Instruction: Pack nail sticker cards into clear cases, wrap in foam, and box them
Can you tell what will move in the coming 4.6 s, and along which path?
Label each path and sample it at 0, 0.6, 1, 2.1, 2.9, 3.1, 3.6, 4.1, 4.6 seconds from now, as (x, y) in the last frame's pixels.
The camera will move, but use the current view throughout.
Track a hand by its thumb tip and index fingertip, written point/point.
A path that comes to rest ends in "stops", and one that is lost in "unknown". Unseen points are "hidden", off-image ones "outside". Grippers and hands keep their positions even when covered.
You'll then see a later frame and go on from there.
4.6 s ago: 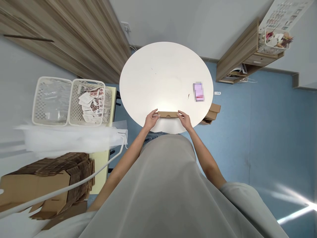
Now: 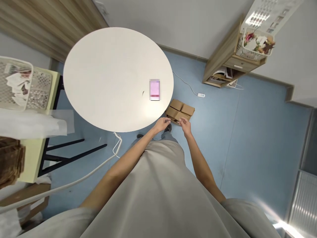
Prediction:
nail sticker card: hidden hidden hidden (25, 91) outside outside outside outside outside
left hand: (170, 122)/(172, 120) (118, 129)/(122, 124) (73, 134)/(76, 127) outside outside outside outside outside outside
right hand: (179, 118)/(180, 118) (128, 122)/(132, 119) (71, 128)/(80, 124) (31, 94)/(36, 97) outside outside outside outside outside

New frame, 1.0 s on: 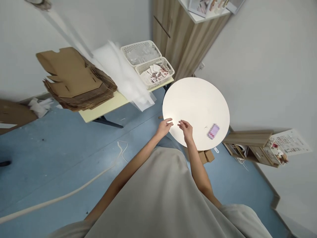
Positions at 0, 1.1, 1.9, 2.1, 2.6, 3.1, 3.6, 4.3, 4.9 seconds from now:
nail sticker card: hidden (155, 77) (156, 73) (157, 81) (153, 88) (149, 81) (147, 77) (142, 73) (143, 76)
left hand: (172, 123)/(173, 119) (145, 79)/(147, 78) (153, 70)/(154, 78) (154, 78)/(155, 86) (149, 84)/(156, 92) (148, 85)/(149, 82) (139, 74)/(147, 80) (142, 78)/(144, 76) (136, 70)/(142, 75)
right hand: (181, 121)/(180, 121) (156, 80)/(155, 82) (160, 69)/(162, 76) (162, 78)/(163, 84) (157, 83)/(158, 90) (152, 83)/(153, 87) (151, 74)/(153, 81) (143, 70)/(147, 77) (149, 73)/(151, 80)

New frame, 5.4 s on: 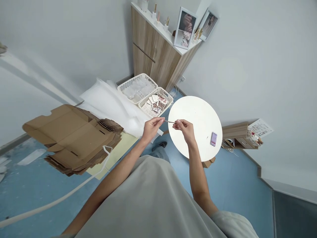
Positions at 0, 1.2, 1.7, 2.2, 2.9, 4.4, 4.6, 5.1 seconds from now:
nail sticker card: (169, 122) (176, 124) (179, 122) (179, 122) hidden hidden hidden hidden
clear plastic case: hidden hidden hidden hidden hidden hidden (134, 95) (151, 105)
left hand: (165, 120)/(165, 118) (170, 122)/(170, 123) (176, 121)/(173, 121) (176, 124)/(173, 122) (147, 118)/(142, 118) (128, 113)/(127, 111) (129, 112)/(127, 109) (149, 107)/(145, 105)
right hand: (177, 120)/(175, 123) (181, 123)/(179, 126) (182, 118)/(181, 124) (182, 122)/(181, 124) (156, 111)/(158, 115) (131, 98)/(129, 96) (133, 95)/(132, 95) (156, 102)/(156, 102)

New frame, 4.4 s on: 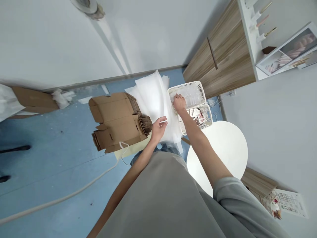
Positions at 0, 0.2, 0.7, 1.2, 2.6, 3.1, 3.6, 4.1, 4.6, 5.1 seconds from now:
nail sticker card: hidden hidden hidden hidden (208, 154) (208, 154) (200, 147) (204, 152) (242, 190) (230, 191)
clear plastic case: hidden (179, 100) (191, 125) (211, 161) (231, 192) (221, 177) (205, 154) (209, 151) (225, 174) (228, 184)
left hand: (167, 122)/(167, 118) (168, 122)/(168, 118) (189, 128)/(186, 121) (214, 170)/(210, 157) (228, 199)/(231, 187) (221, 182)/(222, 174) (203, 158)/(204, 150) (207, 152)/(208, 146) (225, 171)/(226, 170) (229, 181)/(230, 180)
right hand: (175, 102)/(174, 98) (178, 101)/(177, 99) (198, 126)/(197, 124) (211, 170)/(210, 168) (240, 193)/(229, 189) (233, 176)/(222, 173) (196, 148)/(200, 144) (202, 152)/(203, 151) (236, 188)/(237, 187) (226, 188)/(227, 185)

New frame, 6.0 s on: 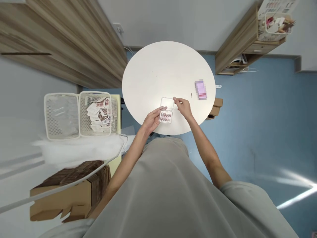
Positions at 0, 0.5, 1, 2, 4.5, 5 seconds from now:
nail sticker card: (166, 117) (157, 120) (159, 112) (146, 109) (134, 119) (134, 119)
clear plastic case: (166, 111) (156, 114) (159, 112) (147, 108) (134, 119) (134, 119)
left hand: (161, 110)/(164, 107) (152, 115)/(153, 110) (152, 109)/(154, 105) (142, 113)/(140, 107) (86, 145)/(90, 143) (89, 145)/(88, 141)
right hand: (174, 97)/(173, 103) (158, 98)/(159, 102) (162, 114)/(165, 105) (148, 113)/(153, 108) (109, 146)/(111, 144) (71, 158)/(76, 154)

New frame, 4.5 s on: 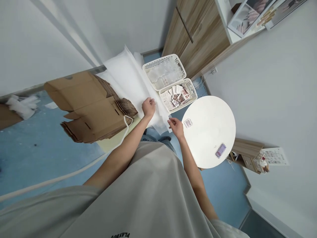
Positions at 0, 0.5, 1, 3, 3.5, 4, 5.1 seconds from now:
white foam sheet: (140, 89) (141, 93) (142, 93) (144, 96) (188, 112) (196, 140) (190, 135)
left hand: (153, 99)/(155, 101) (161, 105)/(162, 102) (150, 105)/(148, 99) (155, 103)/(155, 103) (196, 126)/(196, 125) (214, 134)/(207, 131) (198, 129)/(197, 127)
right hand: (168, 120)/(168, 119) (158, 103)/(157, 102) (150, 105)/(150, 105) (154, 110)/(163, 97) (204, 124)/(199, 124) (220, 146)/(214, 146) (204, 147)/(205, 152)

